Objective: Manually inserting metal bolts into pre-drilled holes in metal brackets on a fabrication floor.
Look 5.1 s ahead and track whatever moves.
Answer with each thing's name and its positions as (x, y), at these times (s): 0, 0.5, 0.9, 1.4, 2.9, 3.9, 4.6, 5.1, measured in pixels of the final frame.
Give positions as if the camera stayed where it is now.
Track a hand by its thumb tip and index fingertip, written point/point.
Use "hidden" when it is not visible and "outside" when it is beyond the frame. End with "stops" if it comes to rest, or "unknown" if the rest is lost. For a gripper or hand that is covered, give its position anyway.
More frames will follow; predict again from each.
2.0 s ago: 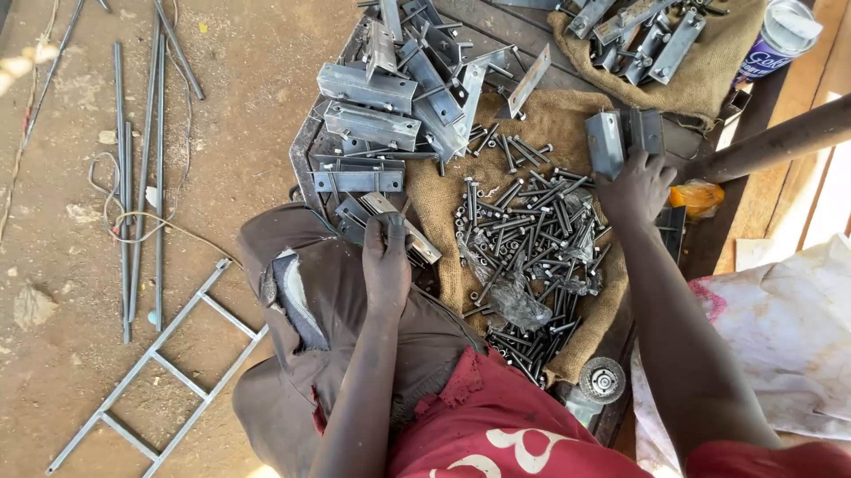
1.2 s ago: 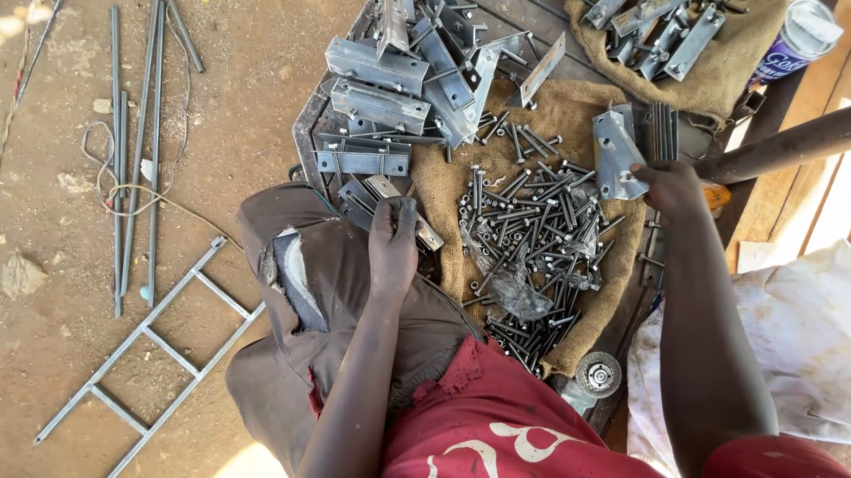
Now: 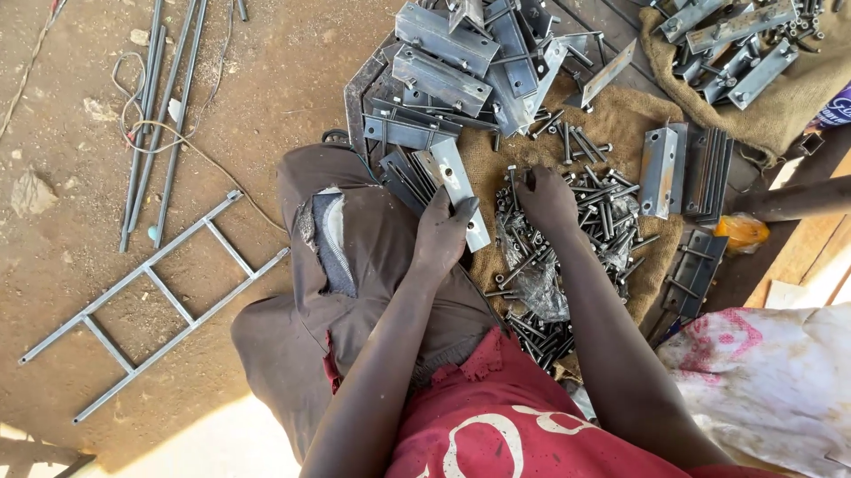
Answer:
steel angle bracket: (460, 194) (459, 195) (458, 192) (459, 193) (452, 188) (612, 77) (593, 58) (593, 58)
steel angle bracket: (658, 173) (658, 173) (658, 173) (658, 173) (658, 173) (658, 173) (668, 160) (569, 146)
long metal bolt: hidden (509, 174) (481, 155) (458, 160) (433, 175) hidden hidden hidden
left hand: (482, 197)/(462, 185) (461, 197)/(453, 183) (460, 199)/(459, 188) (462, 198)/(464, 189) (450, 188)/(452, 185) (470, 194)/(472, 194) (474, 198)/(477, 198) (477, 194)/(480, 196)
right hand: (518, 187)/(530, 190) (501, 184)/(516, 184) (489, 158)/(486, 151) (475, 162)/(476, 155) (487, 202)/(483, 191) (586, 106)/(610, 105) (646, 186)/(681, 182) (555, 188)/(572, 173)

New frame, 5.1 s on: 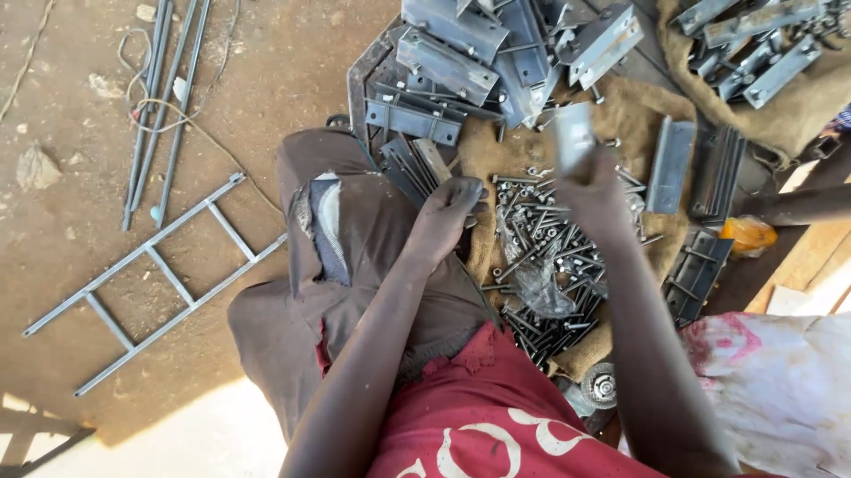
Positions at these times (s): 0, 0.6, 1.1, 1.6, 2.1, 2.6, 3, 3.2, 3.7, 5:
steel angle bracket: (574, 141) (440, 181) (454, 187) (453, 187) (454, 190) (435, 179) (440, 187) (440, 189) (541, 107) hidden
long metal bolt: hidden hidden (546, 148) (487, 154) (462, 139) (453, 148) (465, 154) (466, 155) hidden hidden
long metal bolt: hidden hidden hidden (534, 151) (487, 162) (485, 212) (469, 212) (474, 211) hidden hidden
left hand: (479, 187)/(482, 188) (459, 175)/(449, 173) (462, 182)/(461, 172) (444, 174)/(452, 177) (448, 177)/(458, 179) (428, 171)/(443, 170) (436, 171)/(451, 175) (438, 171)/(452, 176) (445, 168)/(464, 177) (417, 164)/(442, 172)
right hand: (559, 183)/(576, 169) (548, 219)/(552, 205) (557, 168)/(556, 170) (514, 142)/(514, 147) (461, 165)/(481, 132) (482, 217)/(484, 211) (460, 187)/(472, 174) (470, 185)/(479, 172) (570, 99)/(565, 98) (509, 199)/(516, 185)

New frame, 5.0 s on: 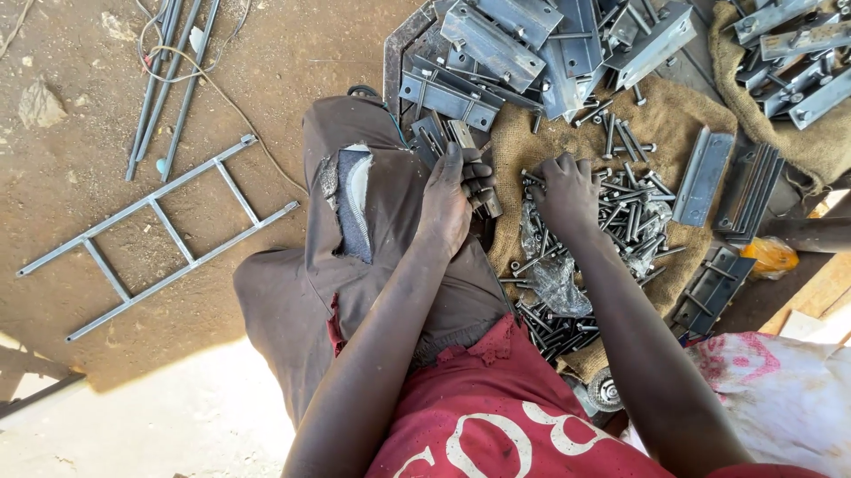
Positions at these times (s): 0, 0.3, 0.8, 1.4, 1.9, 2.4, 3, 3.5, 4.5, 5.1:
steel angle bracket: (473, 165) (473, 165) (491, 161) (478, 149) (463, 171) (479, 169) (482, 172) (484, 175) (475, 172) (469, 167)
long metal bolt: hidden (528, 166) (527, 166) (519, 171) (546, 172) (544, 133) (511, 136) (493, 145) (476, 142) (471, 137)
long metal bolt: hidden hidden hidden hidden hidden hidden hidden hidden (535, 163) (496, 191)
left hand: (451, 144)/(474, 155) (423, 139)/(459, 146) (433, 141)/(466, 145) (477, 143)/(484, 151) (408, 138)/(468, 136) (486, 154)/(479, 157) (500, 170)/(480, 161) (499, 171)/(482, 162) (461, 144)/(461, 161) (463, 140)/(458, 156)
right hand: (535, 191)/(544, 177) (525, 183)/(526, 177) (497, 176)/(512, 184) (484, 183)/(498, 179) (549, 144)/(527, 147) (564, 130)/(556, 124) (524, 139)/(519, 128) (533, 148)/(529, 114) (541, 152)/(525, 142) (495, 200)/(492, 184)

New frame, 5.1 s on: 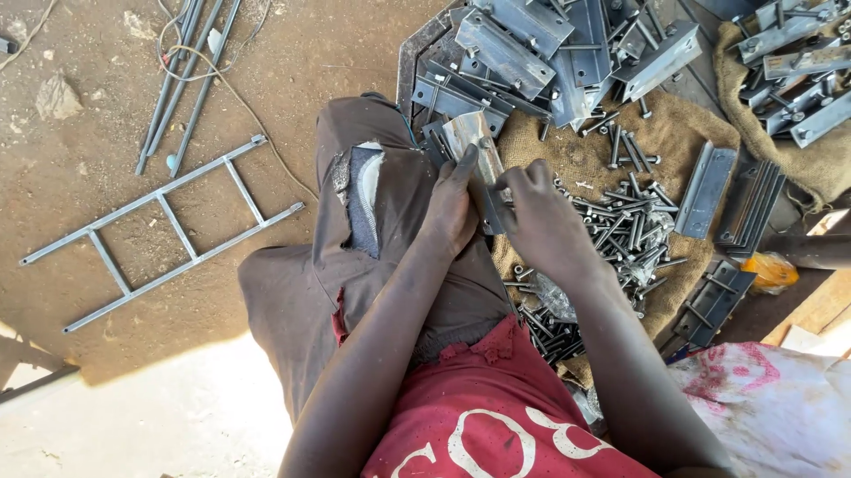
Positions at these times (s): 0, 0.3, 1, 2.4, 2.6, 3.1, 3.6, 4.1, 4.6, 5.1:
steel angle bracket: (480, 170) (480, 173) (513, 120) (571, 40) stops
steel angle bracket: hidden hidden (485, 169) (499, 155) (484, 154) (480, 176) (485, 169) (494, 177) (485, 176) (477, 169)
long metal bolt: hidden hidden hidden hidden hidden (623, 141) (557, 144) (504, 144) (475, 148) (464, 144)
long metal bolt: hidden hidden hidden hidden hidden hidden (534, 149) (521, 153) (505, 158) (505, 183)
left hand: (475, 144)/(468, 160) (470, 140)/(462, 163) (474, 148)/(483, 154) (476, 145)/(477, 159) (482, 150)/(478, 156) (485, 160)/(487, 159) (492, 169)/(491, 156) (495, 178)/(498, 167) (484, 163)/(488, 160) (482, 151)/(470, 143)
right hand: (504, 204)/(501, 188) (534, 180)/(533, 164) (525, 152)/(539, 118) (514, 171)/(522, 168) (493, 187)/(503, 183) (616, 149)/(632, 141) (556, 138)/(567, 132) (507, 138)/(516, 126) (501, 164)/(510, 160) (500, 191)/(504, 182)

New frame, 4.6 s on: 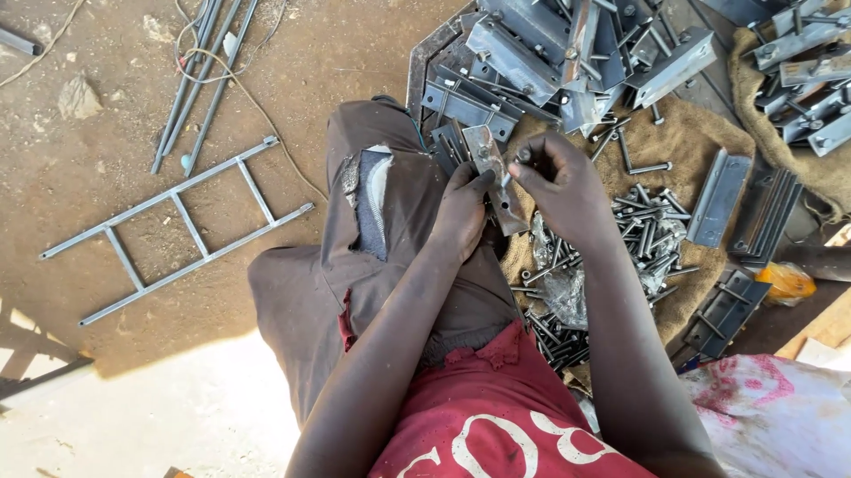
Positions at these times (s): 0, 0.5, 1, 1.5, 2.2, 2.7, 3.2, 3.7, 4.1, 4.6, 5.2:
steel angle bracket: (495, 179) (487, 172) (483, 164) (488, 64) (498, 78) stops
steel angle bracket: hidden hidden hidden hidden (475, 166) (481, 172) (505, 136) (467, 157) (494, 161) (517, 167) (512, 185)
long metal bolt: (516, 162) (515, 187) (505, 195) hidden hidden hidden hidden hidden hidden hidden hidden
long metal bolt: hidden hidden hidden hidden (652, 165) (652, 165) (652, 165) (655, 168) (657, 169) (558, 148) (517, 154)
left hand: (494, 166)/(498, 164) (492, 155)/(480, 146) (482, 144)/(458, 153) (469, 153)/(487, 153) (428, 151)/(461, 155) (429, 151)/(463, 158) (449, 151)/(473, 150) (450, 143)/(483, 167) (491, 151)/(489, 162) (535, 169)/(494, 156) (523, 193)/(511, 164)
right hand: (511, 168)/(520, 164) (510, 194)/(514, 186) (486, 206)/(509, 157) (506, 113)/(514, 65) (489, 206)/(493, 189) (498, 199)/(506, 194) (532, 151)/(528, 150) (613, 167)/(616, 163) (637, 181)/(647, 179) (549, 149)/(546, 138) (522, 152)/(531, 130)

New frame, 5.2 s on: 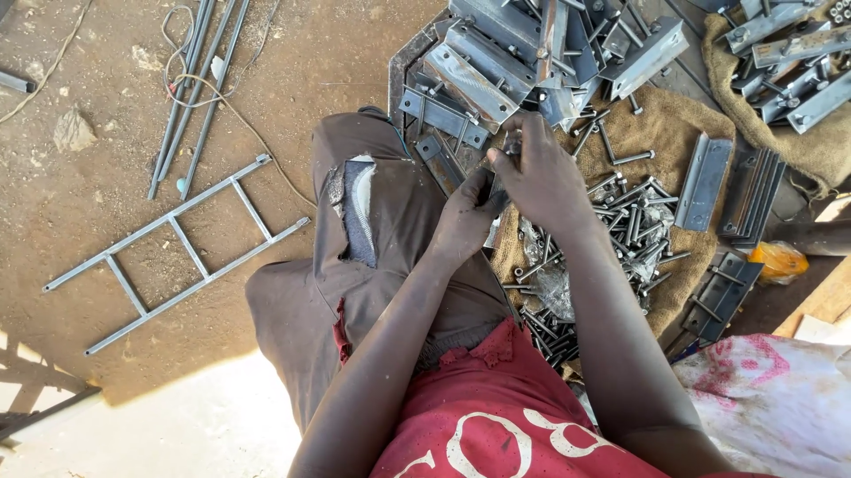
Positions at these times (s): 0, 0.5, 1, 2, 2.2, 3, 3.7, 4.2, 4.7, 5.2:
steel angle bracket: (497, 186) (489, 175) (484, 169) (483, 166) (480, 164) (484, 150) (487, 72) stops
long metal bolt: (497, 155) (483, 139) (455, 153) (455, 148) (451, 149) (455, 154) hidden hidden hidden hidden
long metal bolt: hidden (551, 219) (525, 176) (513, 182) (520, 173) (491, 200) hidden hidden hidden hidden
left hand: (510, 193)/(498, 165) (498, 168)/(495, 184) (484, 166)/(481, 176) (484, 169)/(483, 180) (479, 169)/(480, 178) (487, 170)/(487, 175) (439, 154)/(463, 165) (435, 156)/(462, 164) stops
right hand: (504, 153)/(513, 131) (541, 232)/(565, 233) (538, 168)/(540, 167) (516, 179)/(519, 175) (535, 167)/(534, 166) (490, 195)/(508, 156) (494, 163)/(507, 164) (487, 196)/(488, 189) (490, 195)/(488, 189) (479, 219)/(489, 204)

